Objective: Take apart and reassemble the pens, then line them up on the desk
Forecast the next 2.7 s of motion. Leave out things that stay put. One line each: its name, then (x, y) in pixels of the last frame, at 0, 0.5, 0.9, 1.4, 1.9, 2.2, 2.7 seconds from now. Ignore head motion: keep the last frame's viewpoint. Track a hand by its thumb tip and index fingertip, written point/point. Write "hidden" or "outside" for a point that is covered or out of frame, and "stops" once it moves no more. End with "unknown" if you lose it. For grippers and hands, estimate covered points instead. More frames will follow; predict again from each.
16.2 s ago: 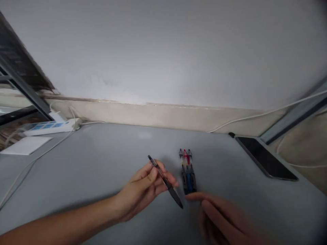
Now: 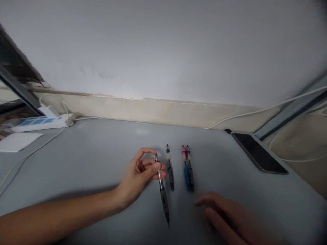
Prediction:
black gel pen with grey grip: (162, 190) (162, 189) (162, 190) (162, 192) (166, 165) (169, 167) (169, 167)
left hand: (162, 162)/(155, 155) (163, 162)/(155, 154) (162, 162)/(155, 155) (163, 161)/(156, 154) (172, 149)/(165, 141) (169, 160)/(166, 148) (162, 192)/(166, 182)

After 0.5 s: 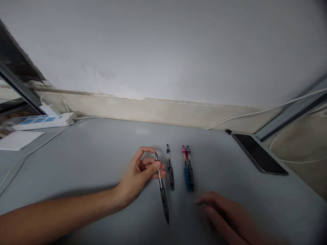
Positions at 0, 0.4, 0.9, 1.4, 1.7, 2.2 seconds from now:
black gel pen with grey grip: (162, 189) (162, 189) (162, 191) (166, 164) (169, 166) (169, 166)
left hand: (163, 161)/(155, 154) (163, 161)/(155, 155) (163, 161)/(156, 154) (172, 148)/(166, 141) (169, 160)/(166, 147) (162, 192)/(166, 182)

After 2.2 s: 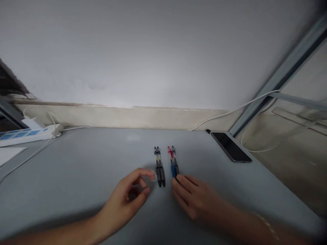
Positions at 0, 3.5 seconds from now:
pen with red top and blue grip: (172, 165) (173, 193)
left hand: (151, 187)/(154, 179) (147, 197)/(143, 200)
right hand: (177, 193)/(172, 193) (199, 185)/(205, 192)

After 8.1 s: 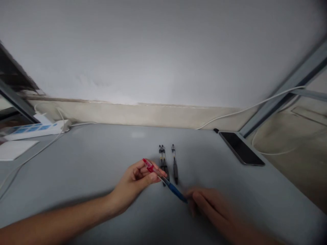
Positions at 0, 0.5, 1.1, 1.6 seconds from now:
pen with red top and blue grip: (165, 180) (154, 183) (153, 181) (153, 184)
left hand: (159, 172)/(158, 172) (157, 166)/(153, 154) (156, 166)/(151, 150) (155, 165)/(151, 154)
right hand: (192, 190)/(190, 213) (189, 192)/(183, 205) (189, 193)/(187, 208) (190, 193)/(184, 203)

